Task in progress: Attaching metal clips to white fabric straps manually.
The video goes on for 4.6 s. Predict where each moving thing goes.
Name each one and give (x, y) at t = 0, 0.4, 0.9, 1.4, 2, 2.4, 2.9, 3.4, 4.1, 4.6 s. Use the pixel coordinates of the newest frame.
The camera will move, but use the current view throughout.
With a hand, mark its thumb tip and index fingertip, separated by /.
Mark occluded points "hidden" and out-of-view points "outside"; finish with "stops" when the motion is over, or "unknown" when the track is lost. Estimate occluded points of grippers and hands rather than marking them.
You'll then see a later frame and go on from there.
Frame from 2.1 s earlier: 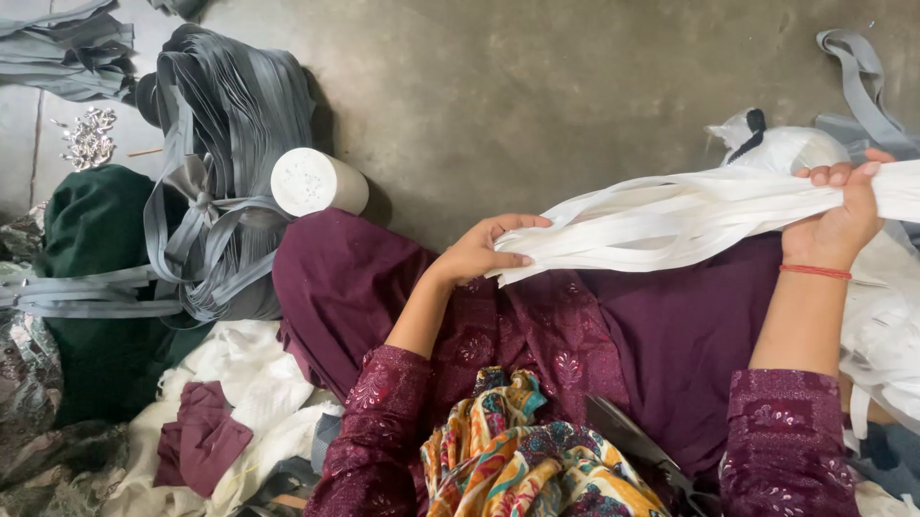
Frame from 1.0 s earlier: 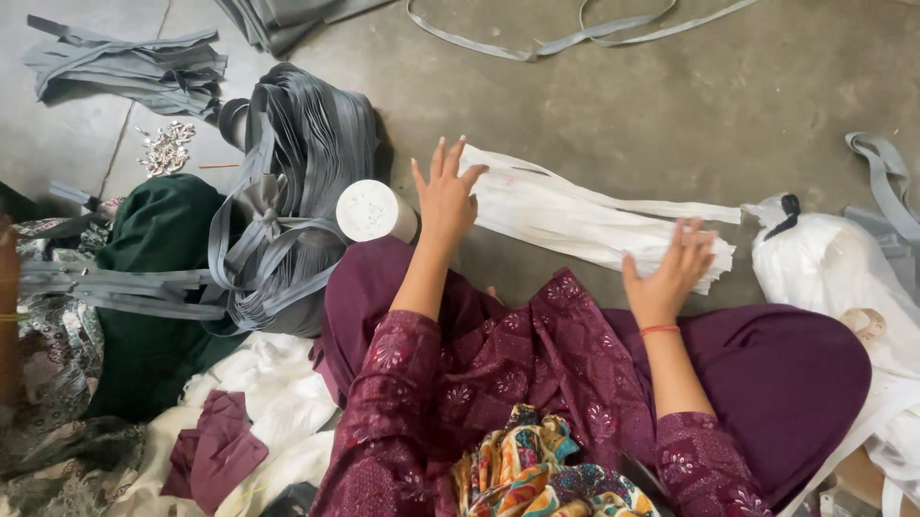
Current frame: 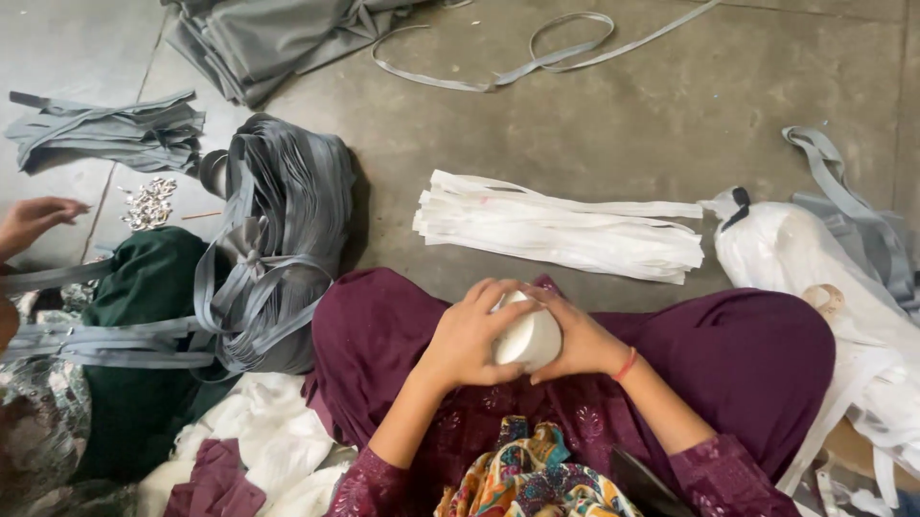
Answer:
white plastic jar: (529, 336) (551, 349) (575, 381) (599, 351) (593, 350) (599, 349) (601, 336) (640, 308) (629, 311) (625, 317)
white round jar lid: (517, 332) (541, 345) (555, 385) (562, 355) (557, 346) (565, 343) (516, 316) (541, 323) (539, 329) (538, 333)
left hand: (517, 363)/(532, 300) (566, 372)/(560, 322) (539, 422)/(590, 370) (583, 383)/(558, 302) (555, 333)/(546, 323) (575, 380)/(572, 307) (488, 293)/(526, 297) (507, 311)/(545, 281) stops
right hand: (533, 377)/(526, 290) (536, 379)/(559, 311) (585, 395)/(582, 326) (599, 375)/(603, 313) (603, 379)/(597, 322) (598, 375)/(602, 315) (596, 367)/(617, 303) (638, 330)/(666, 278) (638, 327)/(623, 302) (631, 337)/(637, 301)

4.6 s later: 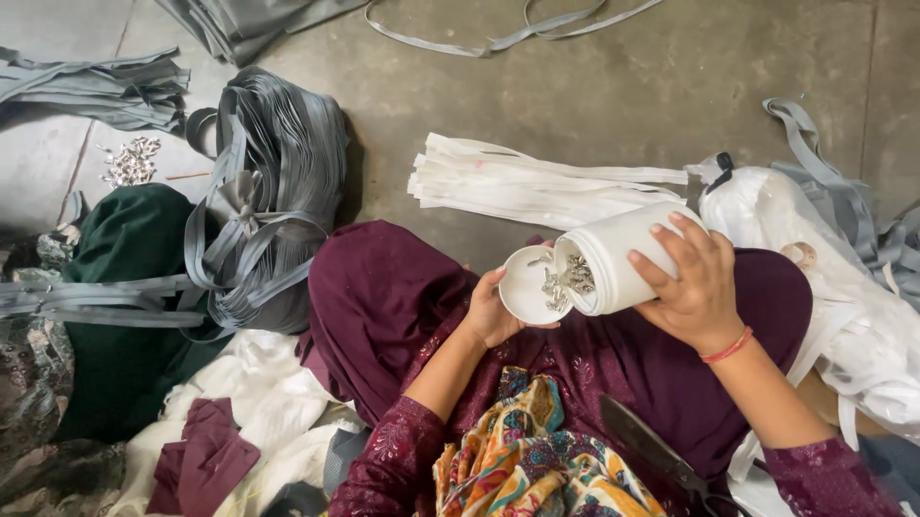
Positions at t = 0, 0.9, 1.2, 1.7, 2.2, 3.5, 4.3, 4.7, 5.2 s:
white plastic jar: (627, 260) (629, 226) (623, 169) (646, 117) (660, 118) stops
white round jar lid: (536, 286) (534, 276) (523, 279) (517, 282) (528, 270) (580, 254) stops
batch of small metal clips: (568, 280) (537, 275) (526, 278) (522, 284) (527, 273) hidden (584, 253) stops
white fabric strap: hidden hidden hidden hidden hidden (536, 255) (630, 259) (644, 261) (648, 255)
left hand: (503, 263)/(547, 245) (499, 250)/(540, 239) (488, 252)/(527, 255) (481, 246)/(522, 255) (490, 235)/(530, 250) (510, 240)/(520, 248) (515, 249)/(524, 252) (542, 263)/(545, 271) (545, 268)/(550, 263)
right hand: (626, 291)/(636, 249) (611, 271)/(654, 191) (612, 188)/(674, 119) (632, 152)/(688, 112) (541, 248)/(529, 230) (553, 258)/(546, 255) (552, 269)/(552, 259) (555, 270)/(562, 266) (563, 253)/(563, 250)

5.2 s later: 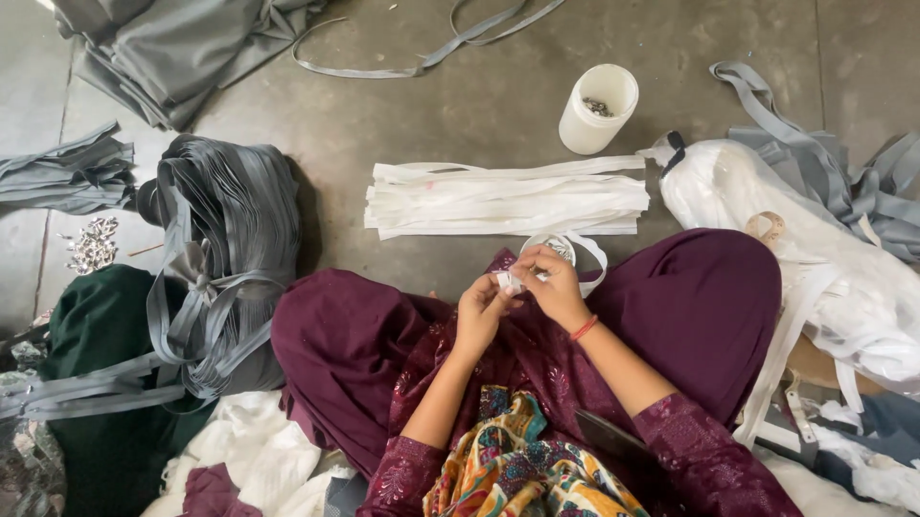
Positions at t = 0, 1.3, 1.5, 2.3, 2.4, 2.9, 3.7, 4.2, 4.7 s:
white fabric strap: (599, 257) (607, 253) (614, 253) (619, 257) (619, 256) (606, 254) (597, 256) stops
left hand: (505, 287)/(509, 280) (528, 306)/(527, 291) (530, 308)/(529, 300) (522, 303)/(528, 299) (520, 301)/(527, 297) (514, 298)/(513, 292) stops
right hand: (517, 270)/(516, 268) (535, 293)/(529, 285) (537, 290)/(535, 286) (531, 290)/(526, 283) (534, 292)/(529, 284) (525, 305)/(518, 296) (533, 285)/(529, 278) (532, 294)/(525, 288) (530, 297)/(522, 292)

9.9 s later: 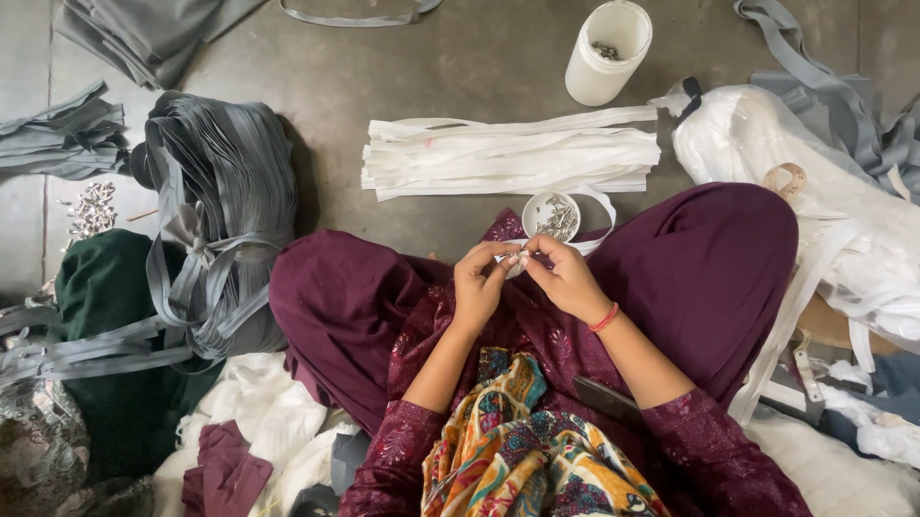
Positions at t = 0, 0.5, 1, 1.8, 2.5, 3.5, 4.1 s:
white fabric strap: (611, 211) (612, 211) (612, 210) (612, 209) (613, 208) (612, 210) (536, 245)
left hand: (514, 258)/(515, 248) (513, 258)/(514, 248) (515, 261)/(514, 248) (514, 262)/(510, 243) (514, 262)/(515, 243) (511, 262)/(511, 258) (371, 226)/(376, 229)
right hand: (522, 260)/(524, 260) (524, 260)/(523, 257) (525, 257)/(526, 258) (526, 255)/(527, 255) (528, 253)/(532, 247) (522, 262)/(512, 272) (569, 246)/(572, 260)

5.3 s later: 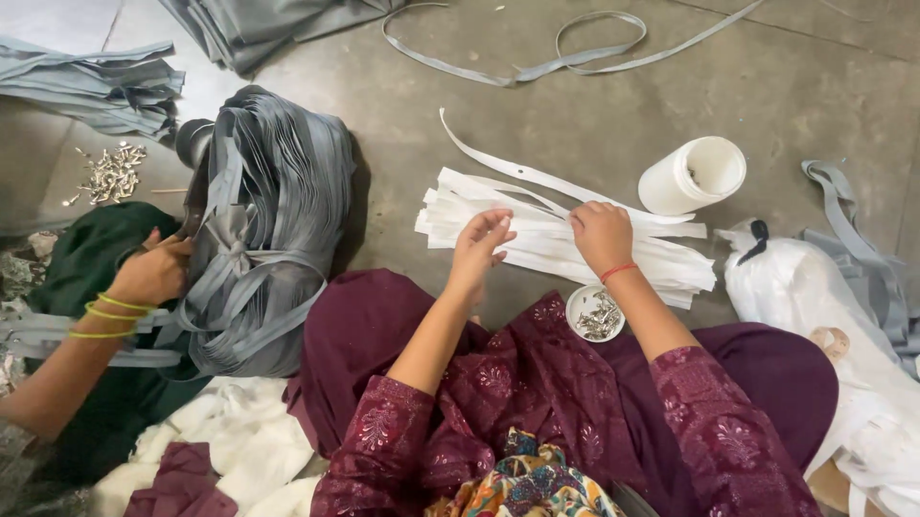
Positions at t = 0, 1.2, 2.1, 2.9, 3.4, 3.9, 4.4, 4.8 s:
white fabric strap: (575, 218) (586, 427) (596, 420) (593, 426) (594, 425) (592, 420) (586, 428) (586, 431)
left hand: (505, 222)/(508, 215) (563, 340)/(575, 333) (575, 342)/(575, 337) (570, 340)/(559, 333) (595, 367)/(590, 343) (597, 380)/(595, 360) (579, 364)/(561, 361) (578, 364)/(572, 358)
right hand: (572, 219)/(575, 220) (582, 337)/(582, 327) (600, 315)/(600, 308) (600, 315)/(605, 310) (613, 340)/(608, 330) (607, 351)/(603, 342) (593, 370)/(594, 361) (590, 374)/(588, 366)

